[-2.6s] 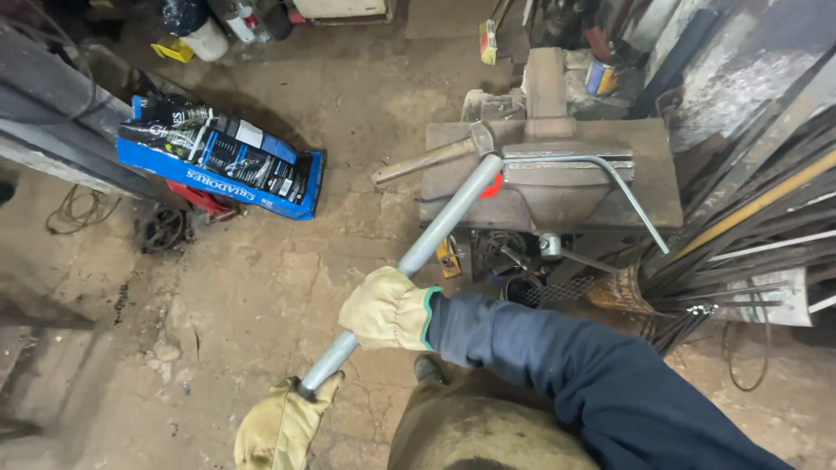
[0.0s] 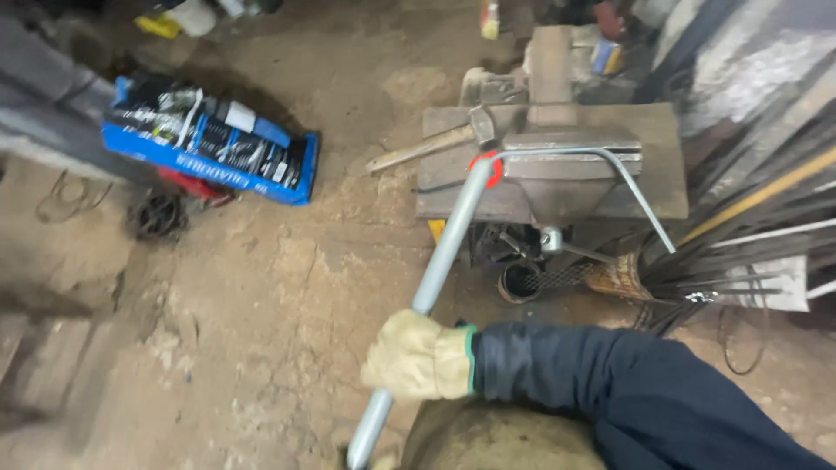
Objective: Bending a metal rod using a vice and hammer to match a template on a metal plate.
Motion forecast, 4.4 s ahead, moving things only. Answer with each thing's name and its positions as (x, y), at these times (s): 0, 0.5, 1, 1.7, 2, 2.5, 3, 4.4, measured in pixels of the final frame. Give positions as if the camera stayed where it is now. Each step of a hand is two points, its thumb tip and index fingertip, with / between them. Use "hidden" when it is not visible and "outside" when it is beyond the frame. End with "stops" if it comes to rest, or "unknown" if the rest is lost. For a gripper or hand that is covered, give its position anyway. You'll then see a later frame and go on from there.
grey metal pipe: (422, 307) (389, 360) (469, 328) (733, 212) (675, 150) (683, 132) (682, 128) (711, 117)
steel vise handle: (575, 251) (575, 251) (575, 251) (575, 251) (575, 251) (596, 260) (597, 244) (639, 236)
right hand: (405, 402)/(429, 386) (360, 396)/(385, 392) (388, 392)/(401, 379) (712, 316)/(751, 312) (681, 223)/(695, 223) (679, 210)/(716, 227) (636, 248)/(666, 225) (718, 169)/(746, 168)

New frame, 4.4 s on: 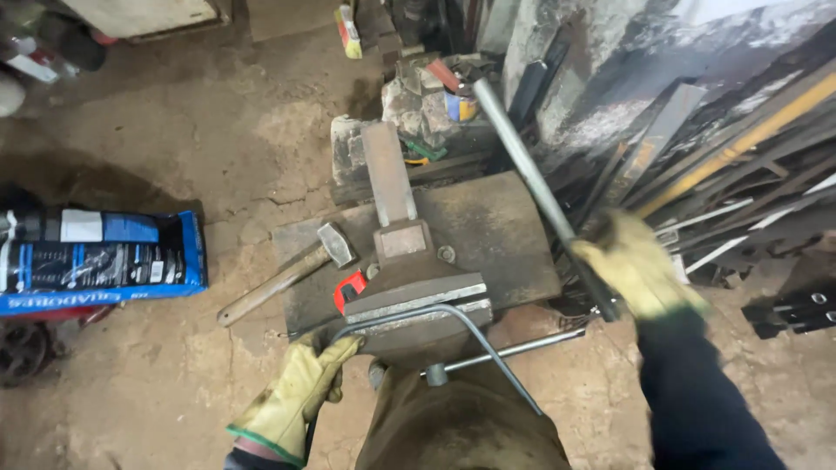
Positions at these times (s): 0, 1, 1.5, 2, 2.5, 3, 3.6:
grey metal pipe: (545, 200) (601, 143) (461, 177) (458, 196) (476, 202) (481, 201) (490, 217)
right hand: (561, 262)/(588, 244) (581, 189)/(573, 191) (482, 214)/(494, 192) (480, 241)/(492, 200) (515, 257)/(532, 211) (538, 255)/(542, 241) (548, 293)/(566, 274)

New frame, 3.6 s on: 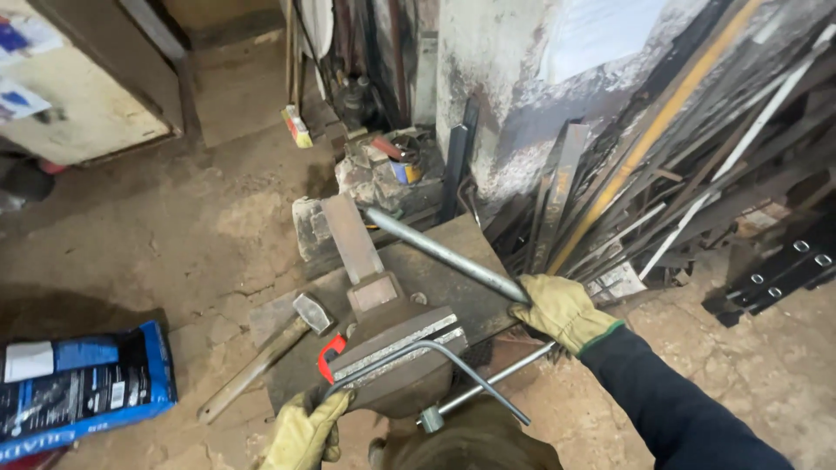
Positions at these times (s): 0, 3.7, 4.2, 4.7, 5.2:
bent steel rod: (385, 363) (362, 364) (378, 364) (401, 363) (422, 388)
grey metal pipe: (448, 256) (471, 255) (478, 264) (489, 274) (492, 285)
left hand: (345, 393)/(342, 408) (296, 420)/(293, 425) unknown
right hand: (514, 312)/(525, 292) (538, 354)/(552, 341) (548, 363)/(563, 348) (567, 382)/(581, 350) outside

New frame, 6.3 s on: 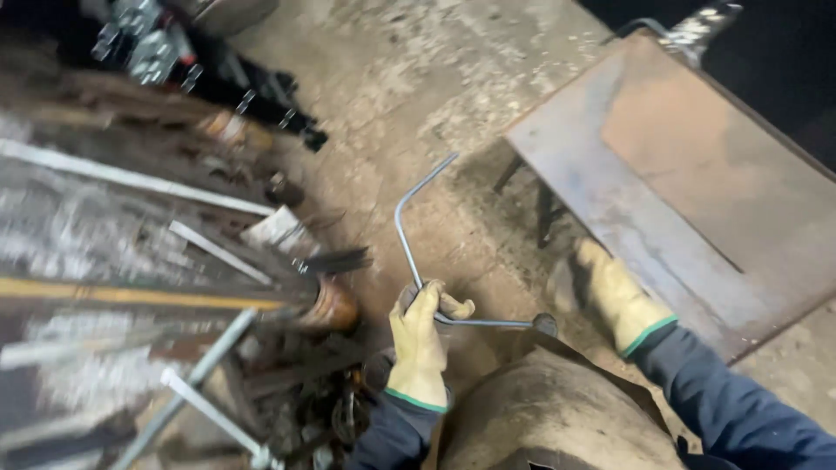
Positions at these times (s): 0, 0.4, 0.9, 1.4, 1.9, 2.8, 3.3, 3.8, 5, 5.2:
bent steel rod: (409, 255) (531, 206) (623, 170) (653, 166) (688, 156) (690, 149) (689, 150) (684, 156) (697, 143) (694, 144)
left hand: (434, 285)/(441, 287) (576, 223)/(580, 222) (598, 125)/(601, 140) (645, 122)/(641, 131) (673, 122)/(639, 130) (681, 104)/(654, 114) (680, 106)/(655, 115) (686, 100)/(658, 110) (683, 86)/(662, 101) (690, 80)/(667, 96)
right hand: (577, 255)/(567, 281) (762, 185)/(670, 193) (806, 173)/(768, 184) (751, 185)/(727, 195) (749, 164)/(742, 190) (731, 167)/(727, 193) (732, 167)/(723, 194) (716, 185)/(713, 206) (775, 168)/(750, 187) (762, 172)/(741, 194)

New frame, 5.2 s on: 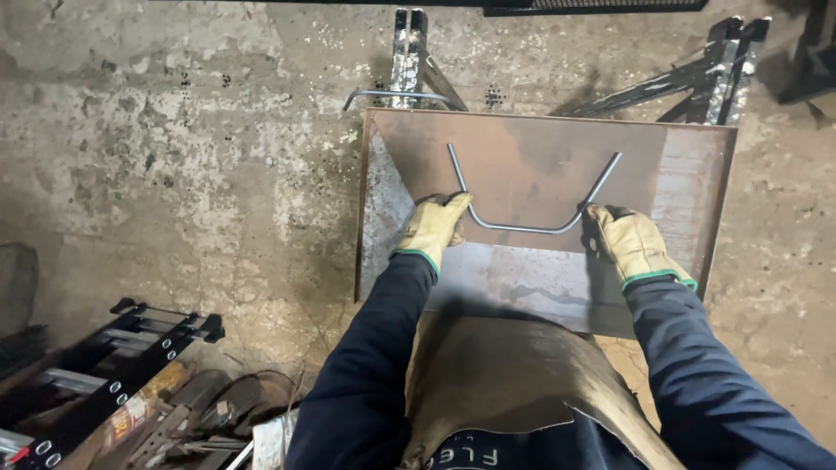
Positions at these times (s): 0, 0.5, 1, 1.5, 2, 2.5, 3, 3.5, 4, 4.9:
bent steel rod: (521, 230) (525, 228) (523, 228) (540, 250) (562, 240) (564, 231) (561, 224) (530, 243) (522, 232) (523, 231)
left hand: (467, 193)/(461, 210) (477, 195)/(468, 215) (476, 199)/(467, 219) (485, 216)/(496, 228) (596, 347)/(593, 342) (567, 292)/(570, 289) (528, 260)/(531, 255) (464, 181)/(446, 186) (474, 199)/(456, 210) (473, 199)/(460, 209)
right hand: (592, 206)/(590, 222) (580, 208)/(589, 213) (575, 201)/(587, 215) (640, 194)/(630, 195) (686, 120)/(674, 136) (690, 119)/(696, 125) (681, 104)/(673, 123) (615, 183)/(633, 201) (572, 213)/(582, 226) (596, 208)/(590, 221)

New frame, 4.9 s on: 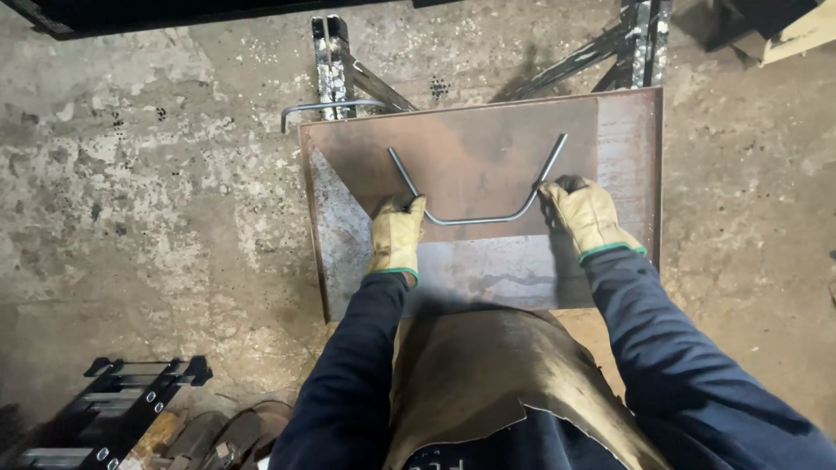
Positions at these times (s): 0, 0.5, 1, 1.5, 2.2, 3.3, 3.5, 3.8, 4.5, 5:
bent steel rod: (477, 221) (475, 221) (476, 222) (474, 221) (478, 222) (472, 267) (454, 372) outside outside outside
left hand: (422, 198)/(412, 210) (419, 197)/(412, 210) (422, 198)/(417, 210) (412, 193)/(414, 205) (410, 189)/(410, 208) (396, 271)/(406, 276) (403, 389)/(415, 385) outside outside outside
right hand: (542, 185)/(540, 199) (528, 189)/(535, 199) (546, 181)/(544, 188) (534, 181)/(535, 191) (534, 188)/(537, 198) (511, 243)/(509, 229) (466, 375)/(447, 350) outside outside outside

